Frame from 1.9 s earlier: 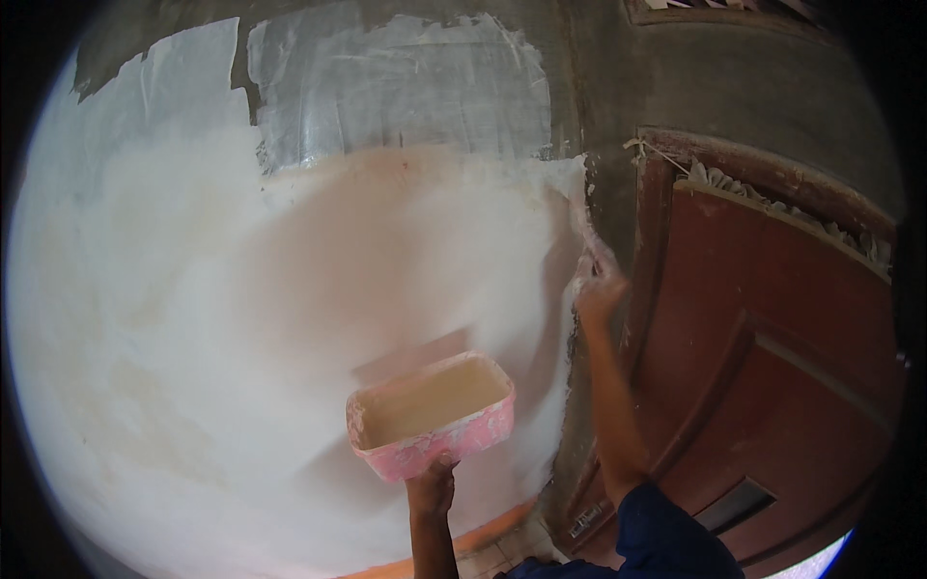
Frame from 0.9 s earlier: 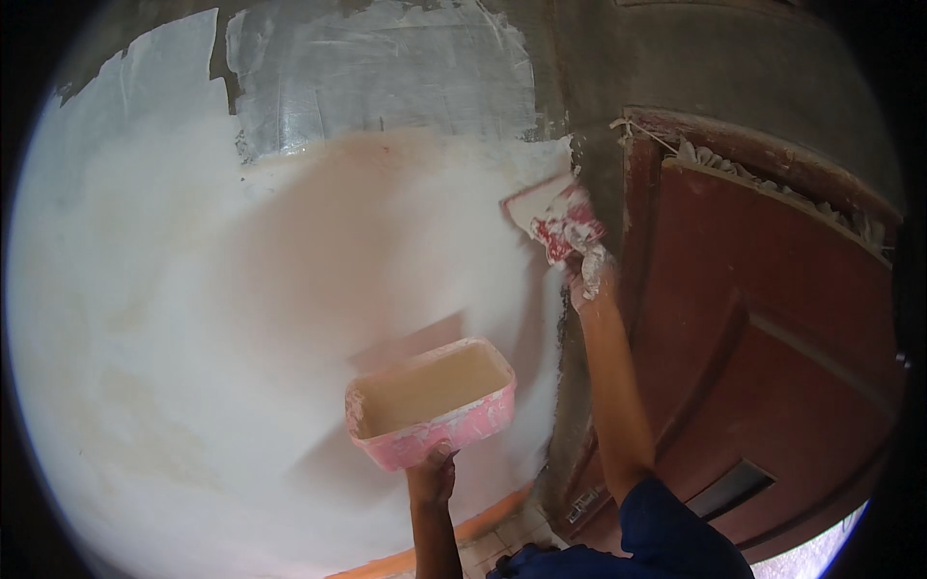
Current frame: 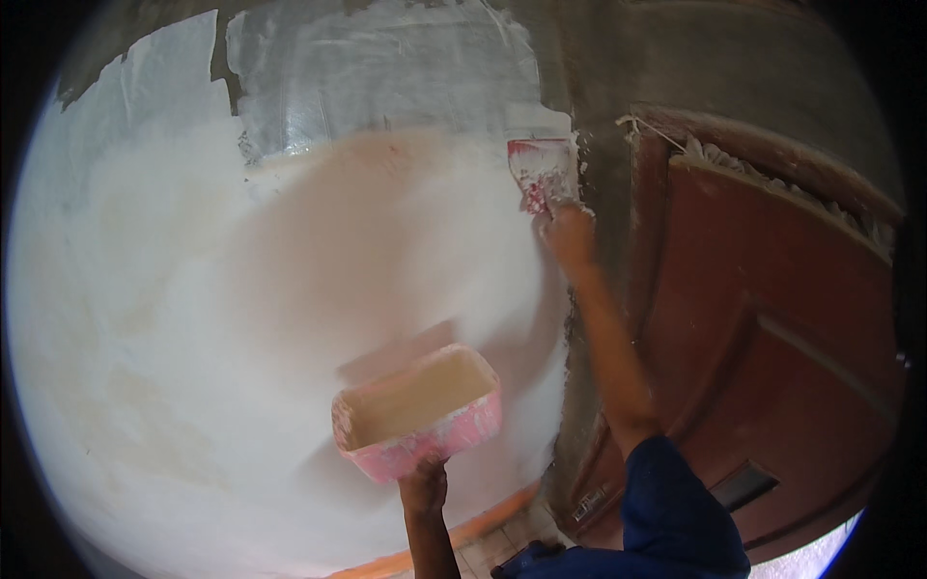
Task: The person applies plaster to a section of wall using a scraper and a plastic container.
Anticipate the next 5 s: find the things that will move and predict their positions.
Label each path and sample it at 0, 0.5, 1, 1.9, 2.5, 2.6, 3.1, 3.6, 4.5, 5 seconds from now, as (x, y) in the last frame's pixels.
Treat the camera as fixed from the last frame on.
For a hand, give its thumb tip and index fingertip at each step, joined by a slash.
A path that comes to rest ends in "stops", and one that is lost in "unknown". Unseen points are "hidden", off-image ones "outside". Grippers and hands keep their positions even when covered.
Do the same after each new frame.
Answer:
red plaster scraper: (539, 171) (548, 135) (561, 153) (515, 246) (517, 215) (506, 146) (389, 276) (298, 228) (319, 49) (330, 132)
pink plastic plaster container: (417, 413) (415, 413) (414, 417) (405, 420) (392, 447) (389, 452) (374, 472) (368, 482) (364, 501) (363, 503)
left hand: (432, 452)/(411, 428) (431, 455)/(409, 429) (429, 459)/(407, 432) (420, 465)/(401, 441) (410, 489)/(392, 464) (406, 492)/(391, 467) (390, 511)/(376, 489) (380, 524)/(369, 496) (382, 539)/(379, 544) (376, 542)/(372, 541)
right hand: (551, 221)/(552, 202) (553, 182)/(558, 165) (564, 197)/(571, 183) (517, 299)/(521, 270) (557, 246)/(554, 224) (524, 194)/(529, 170) (434, 291)/(400, 269) (334, 267)/(317, 245) (356, 79)/(348, 58) (359, 150)/(339, 126)

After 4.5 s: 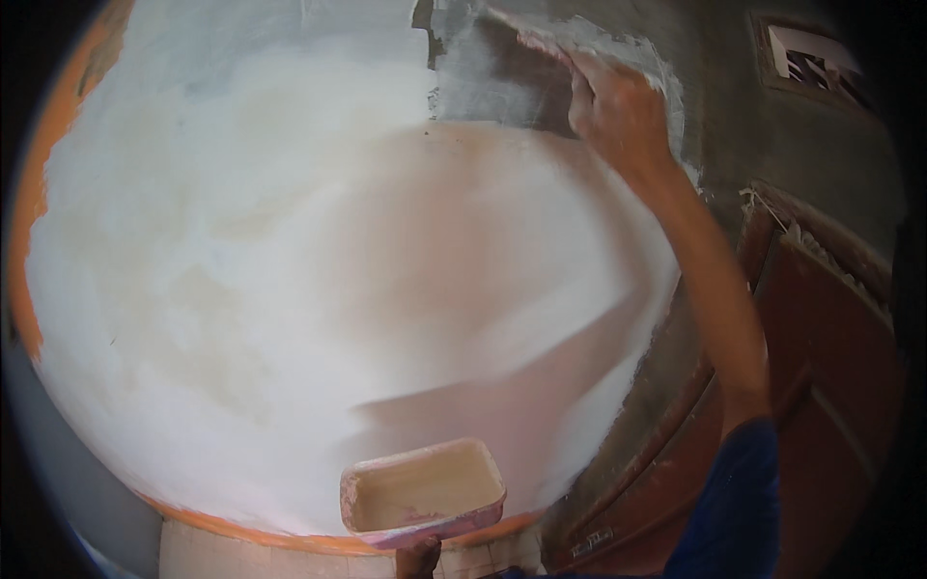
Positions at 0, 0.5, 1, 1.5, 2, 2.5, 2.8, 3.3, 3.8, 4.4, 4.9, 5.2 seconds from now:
red plaster scraper: (543, 41) (533, 125) (501, 146) (475, 115) (482, 228) (470, 255) (549, 84) (625, 46) (653, 68) (687, 51) (638, 50) (510, 99)
pink plastic plaster container: (423, 492) (420, 494) (434, 491) (431, 488) (426, 488) (414, 485) (407, 485) (413, 483) (427, 476) (429, 476) (426, 478) (434, 477)
left hand: (432, 533)/(427, 537) (425, 535)/(420, 533) (437, 536)/(424, 500) (439, 534)/(424, 498) (430, 537)/(422, 501) (424, 533)/(415, 501) (408, 531)/(397, 498) (415, 520)/(411, 509) (424, 513)/(421, 515) (425, 518)/(420, 524) (422, 523)/(416, 492) (435, 526)/(427, 484)
right hand: (574, 86)/(568, 61) (559, 153)/(543, 122) (513, 191)/(504, 151) (516, 152)/(496, 121) (511, 274)/(485, 245) (499, 300)/(480, 281) (583, 152)/(582, 130) (660, 80)/(657, 54) (679, 105)/(672, 79) (713, 90)/(711, 69) (652, 96)/(652, 71) (537, 162)/(522, 122)

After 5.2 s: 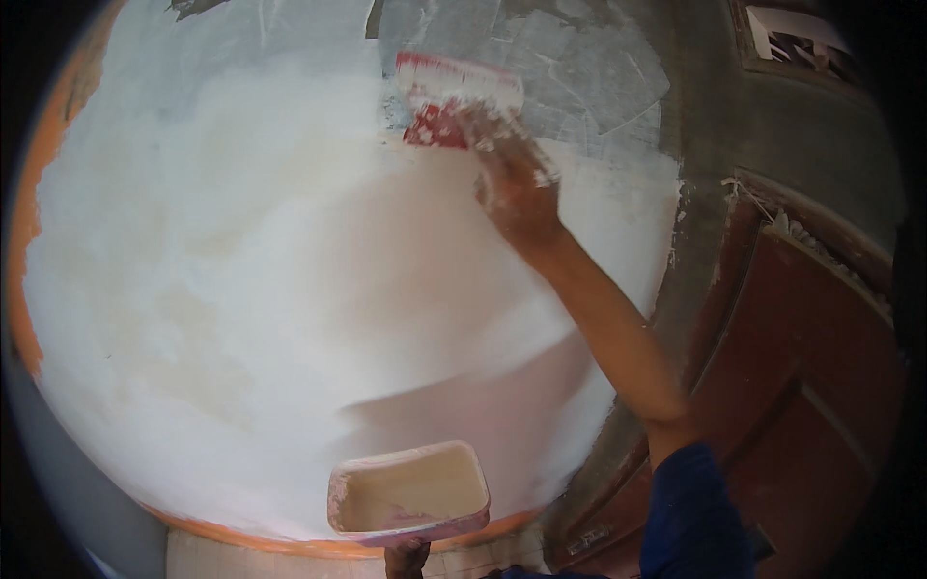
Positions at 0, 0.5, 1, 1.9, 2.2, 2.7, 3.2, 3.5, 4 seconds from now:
red plaster scraper: (456, 98) (470, 104) (477, 115) (478, 300) (591, 104) (652, 107) (566, 280) (554, 68) (553, 18)
pink plastic plaster container: (408, 494) (390, 486) (388, 485) (405, 481) (401, 481) (411, 492) (407, 495) (408, 497) (394, 498)
left hand: (411, 543)/(402, 501) (393, 534)/(385, 495) (393, 534)/(385, 490) (402, 531)/(403, 493) (403, 536)/(401, 496) (409, 543)/(404, 501) (406, 544)/(400, 501) (408, 547)/(403, 504) (397, 548)/(389, 504)
right hand: (490, 164)/(470, 122) (499, 178)/(490, 151) (509, 198)/(503, 169) (516, 324)/(503, 304) (592, 183)/(599, 172) (647, 157)/(652, 156) (572, 323)/(575, 301) (557, 139)/(564, 130) (557, 62)/(555, 40)

